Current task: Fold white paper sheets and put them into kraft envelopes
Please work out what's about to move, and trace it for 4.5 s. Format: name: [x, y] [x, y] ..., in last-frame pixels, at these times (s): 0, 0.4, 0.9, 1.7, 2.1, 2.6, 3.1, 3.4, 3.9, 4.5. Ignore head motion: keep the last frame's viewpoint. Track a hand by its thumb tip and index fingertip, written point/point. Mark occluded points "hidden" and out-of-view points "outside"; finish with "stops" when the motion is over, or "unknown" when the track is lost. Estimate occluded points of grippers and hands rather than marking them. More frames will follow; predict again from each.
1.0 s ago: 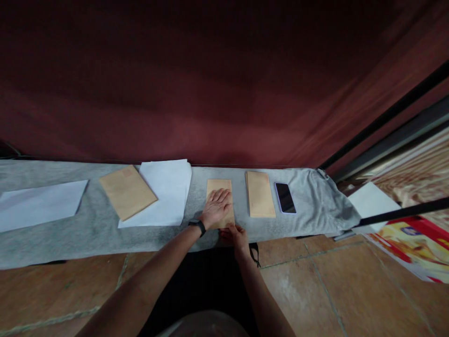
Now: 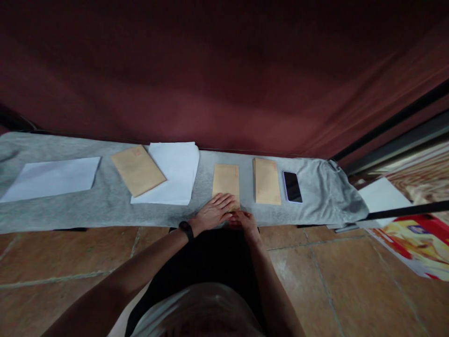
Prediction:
left hand: [231, 216]/[237, 203] [227, 227]/[236, 211] [222, 230]/[231, 215] [219, 227]/[230, 213] [221, 224]/[231, 212] [224, 213]/[228, 202] [236, 188]/[239, 177] [235, 190]/[237, 178] [224, 196]/[222, 182] [225, 220]/[230, 207]
right hand: [234, 206]/[232, 215] [240, 206]/[234, 203] [226, 191]/[228, 179] [228, 192]/[233, 181] [229, 197]/[234, 185] [228, 218]/[230, 203] [228, 218]/[231, 203] [228, 218]/[231, 203] [228, 217]/[232, 203] [227, 191]/[230, 181]

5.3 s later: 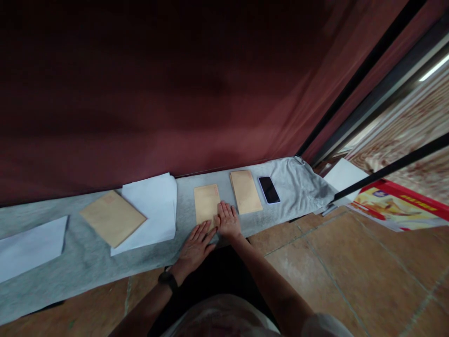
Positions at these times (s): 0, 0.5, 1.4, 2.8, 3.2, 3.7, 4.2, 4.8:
kraft envelope: [208, 206] [208, 206] [208, 206] [208, 206] [208, 206] [208, 206] [209, 205] [199, 193]
left hand: [214, 244]/[216, 229] [228, 244]/[230, 225] [219, 209]/[217, 197] [218, 249]/[218, 228] [215, 254]/[216, 232] [206, 243]/[212, 231] [210, 232]/[214, 228] [195, 220]/[193, 223]
right hand: [216, 216]/[218, 204] [218, 217]/[218, 204] [217, 219]/[219, 207] [221, 240]/[219, 226] [224, 242]/[221, 227] [222, 242]/[219, 228] [225, 238]/[219, 226] [220, 225]/[214, 225]

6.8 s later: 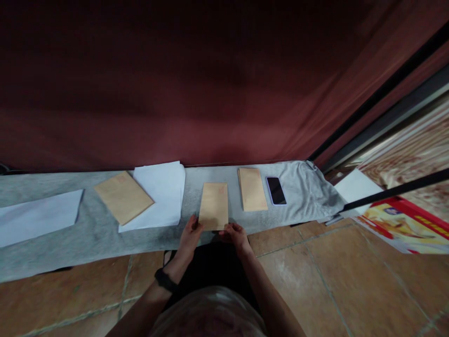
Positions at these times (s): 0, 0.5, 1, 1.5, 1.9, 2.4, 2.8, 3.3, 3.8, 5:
kraft envelope: [214, 206] [220, 200] [243, 203] [255, 186] stops
white paper sheet: [157, 195] [157, 195] [157, 195] [157, 195] [157, 195] [157, 195] [157, 195] [157, 195] [157, 196] [218, 208]
left hand: [204, 224]/[200, 217] [216, 221]/[216, 216] [207, 223]/[209, 213] [205, 227]/[210, 218] [205, 228]/[210, 219] [205, 227]/[210, 219] [202, 229]/[207, 221] [182, 221]/[174, 212] [178, 220]/[178, 217] [212, 225]/[212, 215]
right hand: [225, 224]/[225, 229] [220, 234]/[221, 217] [240, 224]/[239, 230] [252, 203]/[255, 210] [253, 204]/[254, 210] [252, 203]/[252, 210] [255, 204]/[252, 211] [241, 213]/[238, 217] [241, 214]/[238, 216] [235, 217]/[234, 219]

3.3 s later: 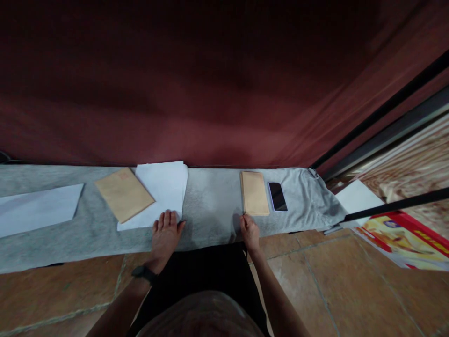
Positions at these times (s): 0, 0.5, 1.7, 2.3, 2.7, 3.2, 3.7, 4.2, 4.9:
white paper sheet: [159, 194] [158, 195] [219, 211] [213, 208] stops
left hand: [182, 222]/[175, 213] [178, 221]/[178, 218] [212, 228]/[213, 218] [202, 221]/[203, 208] [214, 219]/[215, 206] [201, 218]/[196, 205] [211, 192]/[211, 183] [203, 186]/[198, 177] [209, 219]/[210, 205]
right hand: [242, 218]/[239, 221] [242, 219]/[239, 220] [236, 221]/[234, 223] [235, 217]/[236, 207] [216, 219]/[218, 209] [223, 219]/[231, 207] [213, 190]/[213, 184] [220, 183]/[228, 176] [208, 205]/[211, 195]

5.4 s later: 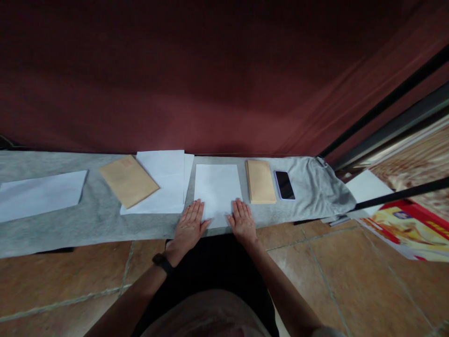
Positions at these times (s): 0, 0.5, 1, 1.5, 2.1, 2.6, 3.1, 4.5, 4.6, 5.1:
white paper sheet: [218, 194] [218, 196] [219, 206] [219, 197] stops
left hand: [209, 222]/[204, 205] [198, 226]/[205, 219] [192, 226]/[192, 214] [196, 208]/[191, 194] [196, 209]/[194, 199] [215, 209]/[218, 195] [214, 204]/[208, 192] [213, 199]/[212, 187] [215, 199]/[211, 187] [212, 202]/[206, 189]
right hand: [229, 217]/[233, 202] [242, 225]/[236, 213] [248, 218]/[243, 216] [242, 206]/[243, 199] [241, 206]/[242, 197] [216, 204]/[215, 194] [224, 201]/[229, 190] [216, 197]/[220, 186] [220, 197]/[225, 186] [227, 199]/[234, 188]

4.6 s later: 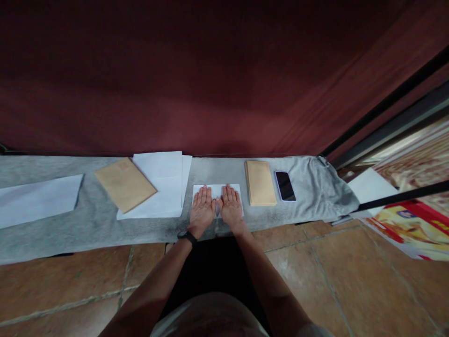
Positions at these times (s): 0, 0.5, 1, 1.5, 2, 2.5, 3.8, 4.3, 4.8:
left hand: [214, 202]/[210, 189] [211, 205]/[204, 191] [210, 221]/[204, 206] [207, 222]/[201, 207] [225, 215]/[220, 200] [214, 200]/[208, 188] [211, 201]/[202, 187] [215, 213]/[214, 199] [214, 230]/[218, 215]
right hand: [219, 200]/[224, 188] [226, 202]/[234, 190] [227, 202]/[235, 190] [218, 224]/[223, 208] [233, 223]/[238, 208] [233, 223]/[238, 208] [225, 197]/[236, 188] [218, 219]/[218, 206] [226, 224]/[231, 209]

